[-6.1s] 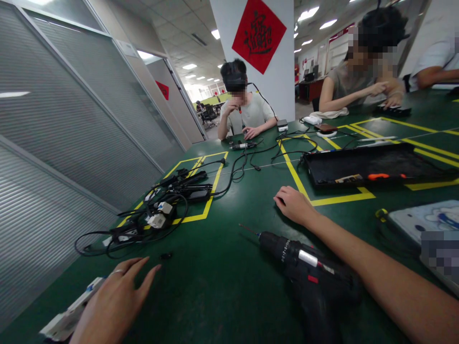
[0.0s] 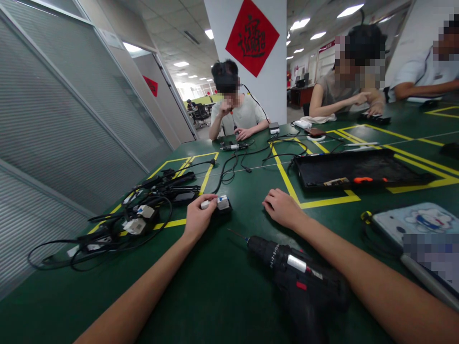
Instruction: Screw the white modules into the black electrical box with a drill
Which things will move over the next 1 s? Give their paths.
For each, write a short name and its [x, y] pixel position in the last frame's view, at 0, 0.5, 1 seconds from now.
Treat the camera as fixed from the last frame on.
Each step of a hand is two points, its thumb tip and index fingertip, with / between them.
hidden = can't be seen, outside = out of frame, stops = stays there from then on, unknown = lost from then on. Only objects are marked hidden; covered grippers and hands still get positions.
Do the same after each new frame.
black electrical box with white modules: [217, 206] [242, 203] [249, 207]
left hand: [214, 202]/[215, 201] [243, 202]/[245, 197] [250, 208]/[253, 199]
right hand: [266, 203]/[269, 205] [253, 206]/[250, 198] [260, 208]/[255, 203]

